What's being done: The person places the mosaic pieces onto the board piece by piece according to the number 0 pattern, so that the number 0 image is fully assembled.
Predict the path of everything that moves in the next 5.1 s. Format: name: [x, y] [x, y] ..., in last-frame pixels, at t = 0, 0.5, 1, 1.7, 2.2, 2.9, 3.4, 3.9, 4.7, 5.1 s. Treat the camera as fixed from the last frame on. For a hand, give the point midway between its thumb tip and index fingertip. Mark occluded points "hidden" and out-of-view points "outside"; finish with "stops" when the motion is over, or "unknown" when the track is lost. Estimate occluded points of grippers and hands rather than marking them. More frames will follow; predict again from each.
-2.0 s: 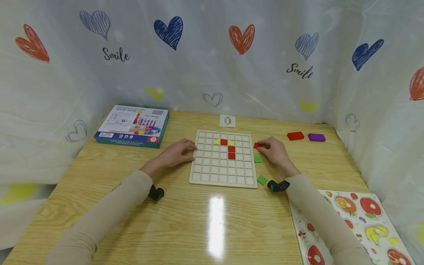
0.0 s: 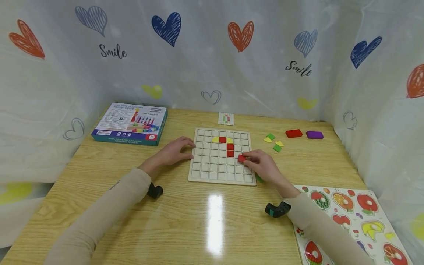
red square tile: [242, 158] [230, 161] stops
yellow quarter-circle tile: [280, 144] [280, 144] [280, 144] [280, 144] [280, 144] [278, 143] [280, 146] [284, 155] [263, 158] [240, 168]
right hand: [242, 158] [231, 161] [230, 161] [234, 157] [281, 141] [277, 143] [278, 146] [280, 155] [260, 159] [236, 169]

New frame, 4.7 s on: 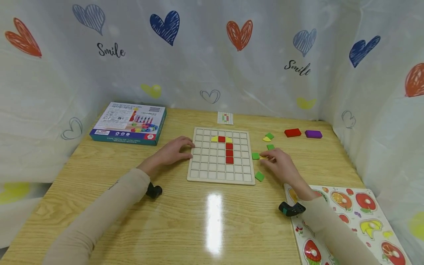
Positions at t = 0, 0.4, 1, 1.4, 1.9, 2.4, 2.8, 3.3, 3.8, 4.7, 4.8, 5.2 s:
yellow quarter-circle tile: [262, 158] [239, 167] [229, 168] stops
right hand: [259, 159] [235, 169] [227, 169] [227, 169] [226, 170] [244, 159] [278, 150] [274, 147] [269, 146] stops

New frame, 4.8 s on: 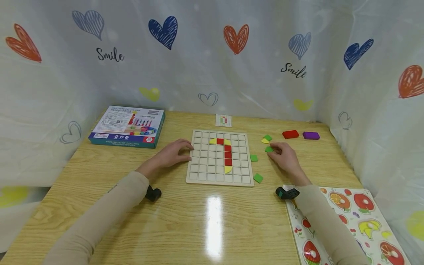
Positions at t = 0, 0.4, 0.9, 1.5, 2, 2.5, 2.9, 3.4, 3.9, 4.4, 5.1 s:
green square tile: [269, 149] [267, 150] [248, 155] [223, 169] stops
yellow quarter-circle tile: [265, 141] [265, 141] [265, 141] [265, 141] [265, 141] [265, 141] [265, 141] [265, 141] [265, 141] [261, 143] [260, 154]
right hand: [268, 149] [266, 149] [246, 156] [222, 169] [218, 170] [219, 169] [244, 158] [268, 145] [266, 143] [261, 144] [260, 154]

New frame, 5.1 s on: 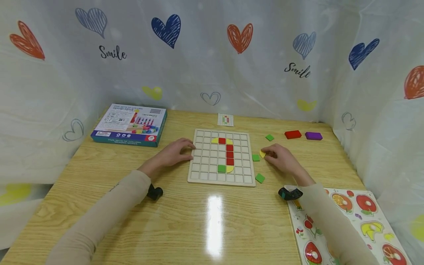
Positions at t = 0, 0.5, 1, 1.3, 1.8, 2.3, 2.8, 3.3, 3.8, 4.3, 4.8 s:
yellow quarter-circle tile: [262, 154] [262, 155] [248, 156] [225, 165] [214, 167] stops
right hand: [262, 154] [260, 155] [246, 156] [223, 167] [211, 169] [210, 168] [211, 168] [250, 147] [272, 138] stops

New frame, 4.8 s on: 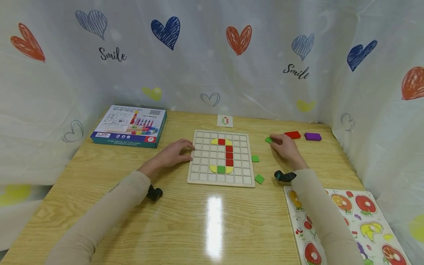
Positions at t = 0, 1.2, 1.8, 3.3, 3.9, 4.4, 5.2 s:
green square tile: [269, 140] [262, 143] [228, 147] [213, 148] stops
right hand: [269, 140] [261, 142] [227, 146] [213, 147] [256, 155] [260, 159] [258, 160]

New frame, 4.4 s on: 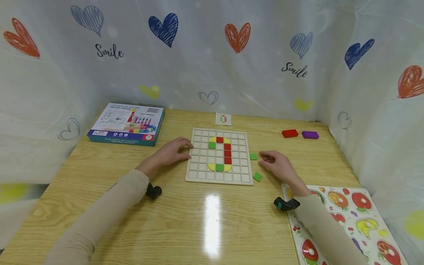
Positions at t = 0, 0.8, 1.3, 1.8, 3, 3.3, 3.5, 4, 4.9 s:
green square tile: [253, 157] [257, 157] [263, 157] [262, 156] [219, 151] [213, 152] stops
right hand: [258, 157] [256, 158] [262, 158] [261, 157] [218, 152] [212, 152] [211, 153] [210, 153] [250, 163]

